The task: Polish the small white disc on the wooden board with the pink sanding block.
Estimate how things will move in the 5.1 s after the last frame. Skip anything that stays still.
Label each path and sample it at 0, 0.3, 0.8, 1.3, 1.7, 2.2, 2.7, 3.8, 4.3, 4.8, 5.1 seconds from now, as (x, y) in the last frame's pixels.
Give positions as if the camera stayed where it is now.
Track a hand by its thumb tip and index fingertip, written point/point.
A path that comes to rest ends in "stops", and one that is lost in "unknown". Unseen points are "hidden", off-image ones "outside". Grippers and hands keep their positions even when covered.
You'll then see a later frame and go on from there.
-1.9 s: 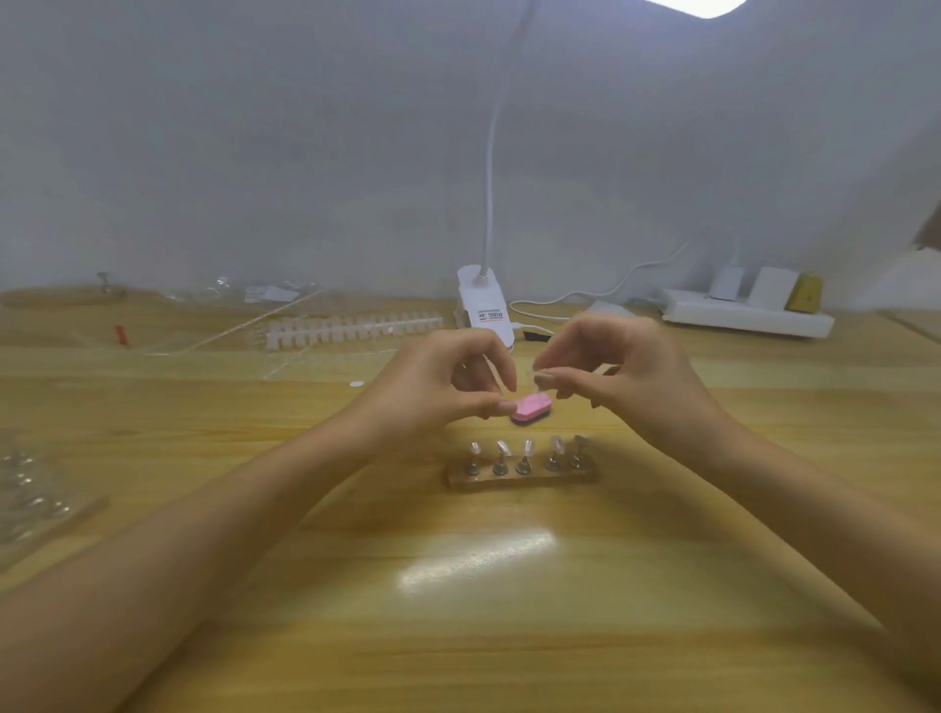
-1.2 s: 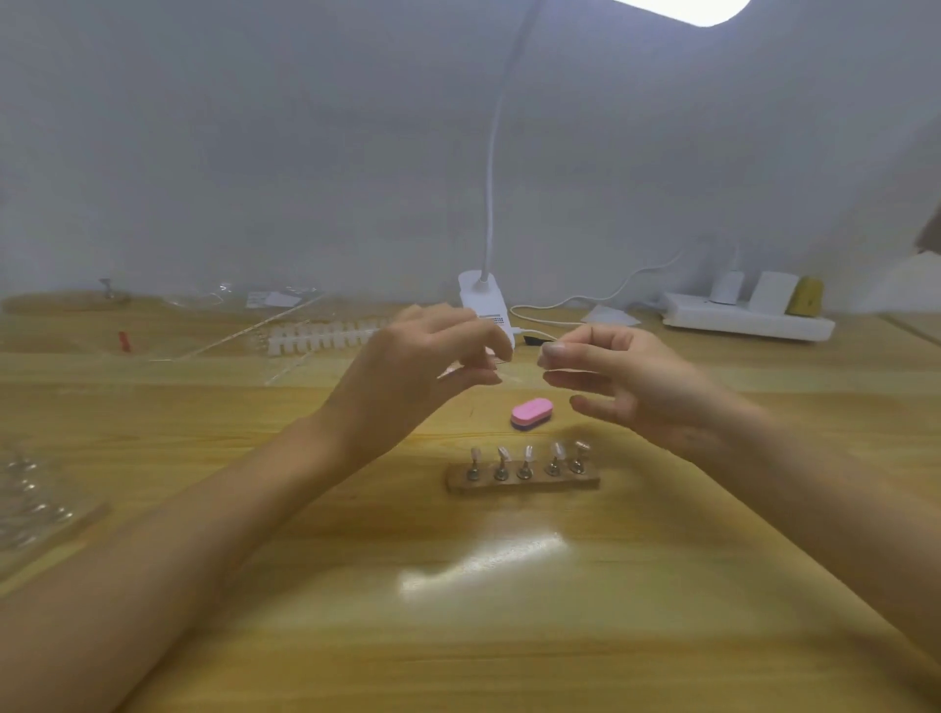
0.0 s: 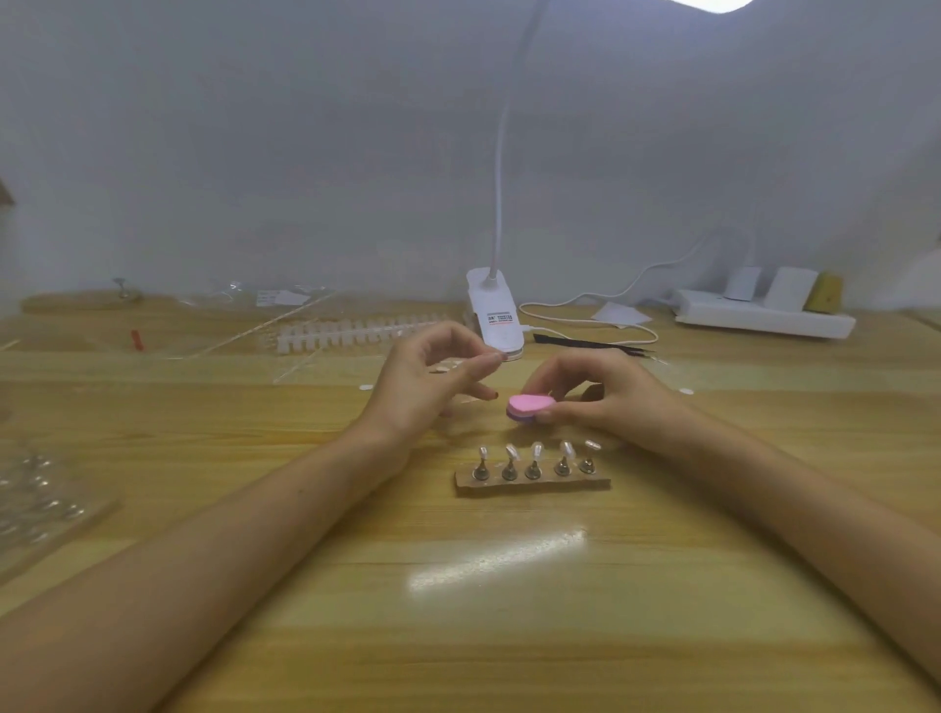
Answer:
pink oval sanding block: (531, 406) (533, 383) (535, 375) (532, 378) (523, 387) (529, 381) (535, 371) (509, 410) (526, 387) (519, 403) (524, 388)
small translucent white nail tip: (504, 356) (514, 381) stops
left hand: (504, 353)/(489, 362) (515, 382)/(498, 386) (515, 380)/(502, 384) (512, 376)/(501, 383) (511, 378)/(502, 384) (513, 380)/(501, 385) (512, 379)/(502, 385) (511, 379)/(500, 386) (513, 384)/(504, 392) (513, 382)/(504, 389) (511, 380)/(501, 385)
right hand: (529, 415)/(527, 401) (536, 387)/(527, 366) (539, 383)/(541, 348) (537, 382)/(542, 336) (533, 385)/(538, 330) (537, 380)/(544, 323) (543, 373)/(548, 321) (523, 399)/(518, 340) (538, 374)/(532, 332) (525, 385)/(524, 330) (532, 378)/(535, 323)

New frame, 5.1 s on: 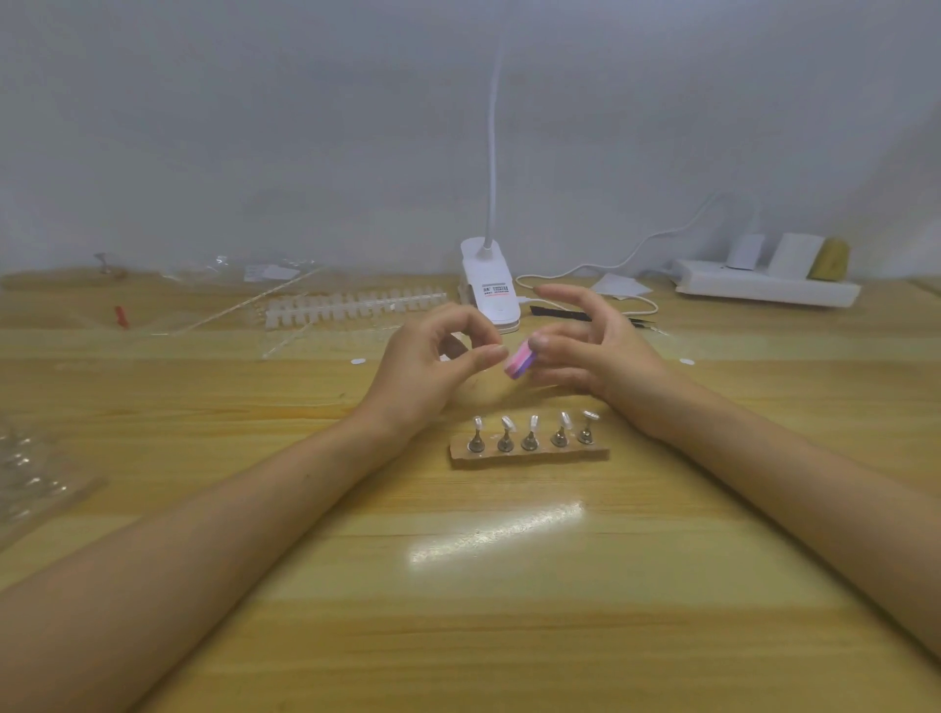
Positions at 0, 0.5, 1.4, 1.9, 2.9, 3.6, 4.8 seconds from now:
pink oval sanding block: (520, 359) (528, 348) (521, 364) (526, 354) (534, 343) (531, 347) (527, 368)
right hand: (528, 348)/(532, 292) (533, 338)/(540, 284) (526, 342)/(527, 294) (530, 337)/(532, 296) (537, 328)/(543, 291) (533, 330)/(540, 291) (526, 341)/(524, 301)

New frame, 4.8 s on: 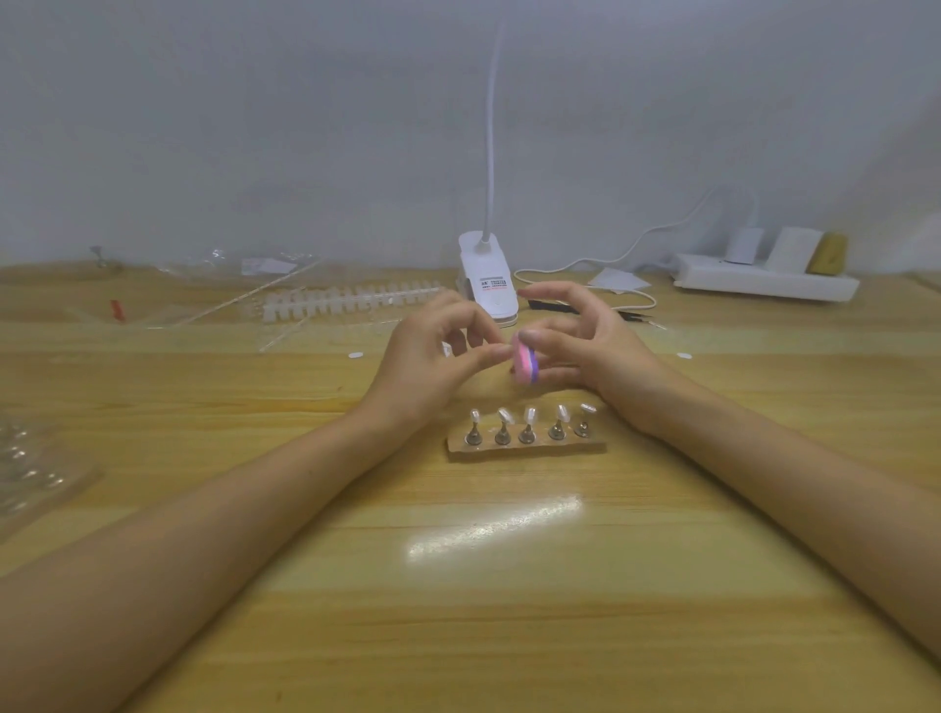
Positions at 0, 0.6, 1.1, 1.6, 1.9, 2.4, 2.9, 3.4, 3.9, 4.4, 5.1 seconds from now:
pink oval sanding block: (525, 362) (531, 346) (525, 357) (515, 352) (518, 342) (526, 335) (519, 347) (514, 360) (514, 367) (545, 348) (567, 362)
small translucent white nail tip: (515, 347) (518, 347) (519, 352) (507, 336) (503, 333) (508, 337) (508, 337) (505, 338) (507, 343) (516, 349) (530, 325)
left hand: (512, 351)/(501, 354) (518, 351)/(506, 354) (520, 357)/(509, 357) (503, 337)/(494, 343) (501, 335)/(493, 340) (505, 337)/(496, 342) (504, 338)/(494, 345) (504, 338)/(495, 343) (508, 340)/(496, 347) (525, 350)/(508, 353) (541, 296)/(524, 333)
right hand: (524, 334)/(522, 294) (534, 325)/(539, 288) (528, 335)/(534, 297) (524, 343)/(513, 303) (526, 334)/(525, 286) (533, 335)/(534, 277) (532, 338)/(533, 278) (525, 344)/(525, 282) (520, 341)/(523, 280) (548, 338)/(544, 302) (521, 343)/(519, 313)

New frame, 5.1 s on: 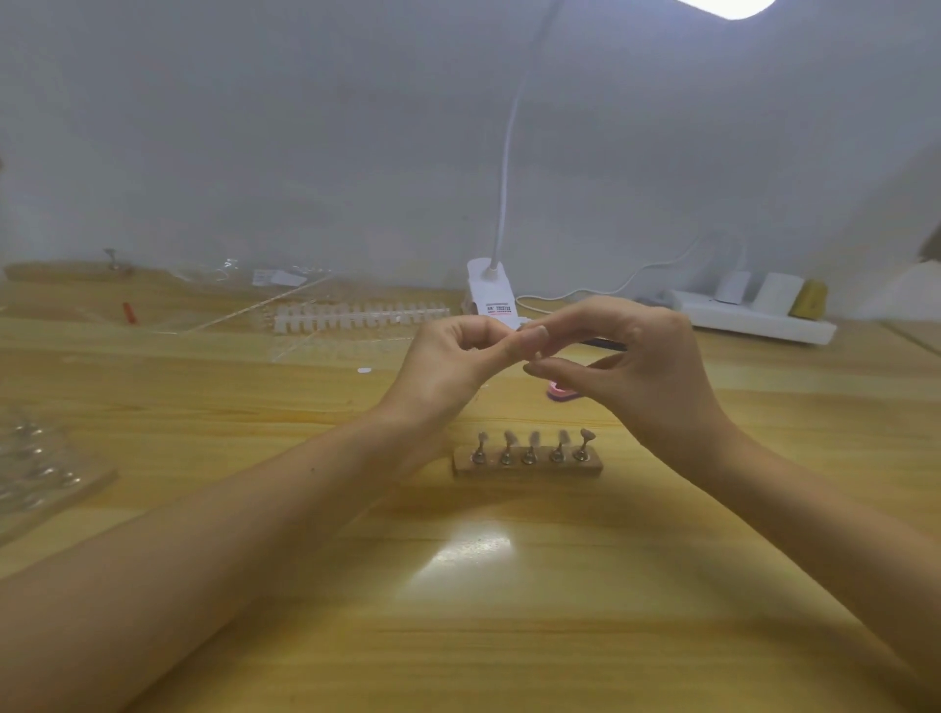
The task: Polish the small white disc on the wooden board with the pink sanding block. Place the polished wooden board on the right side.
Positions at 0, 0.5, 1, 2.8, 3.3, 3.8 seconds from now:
wooden board with five metal nail stands: (526, 462) (526, 462) (535, 461) outside outside outside
left hand: (550, 328)/(532, 361) (572, 459)/(550, 420) (519, 484)/(547, 437) (739, 497)/(759, 478) unknown
right hand: (528, 370)/(528, 342) (595, 443)/(579, 422) (594, 447)/(579, 428) outside outside (921, 386)/(919, 352)

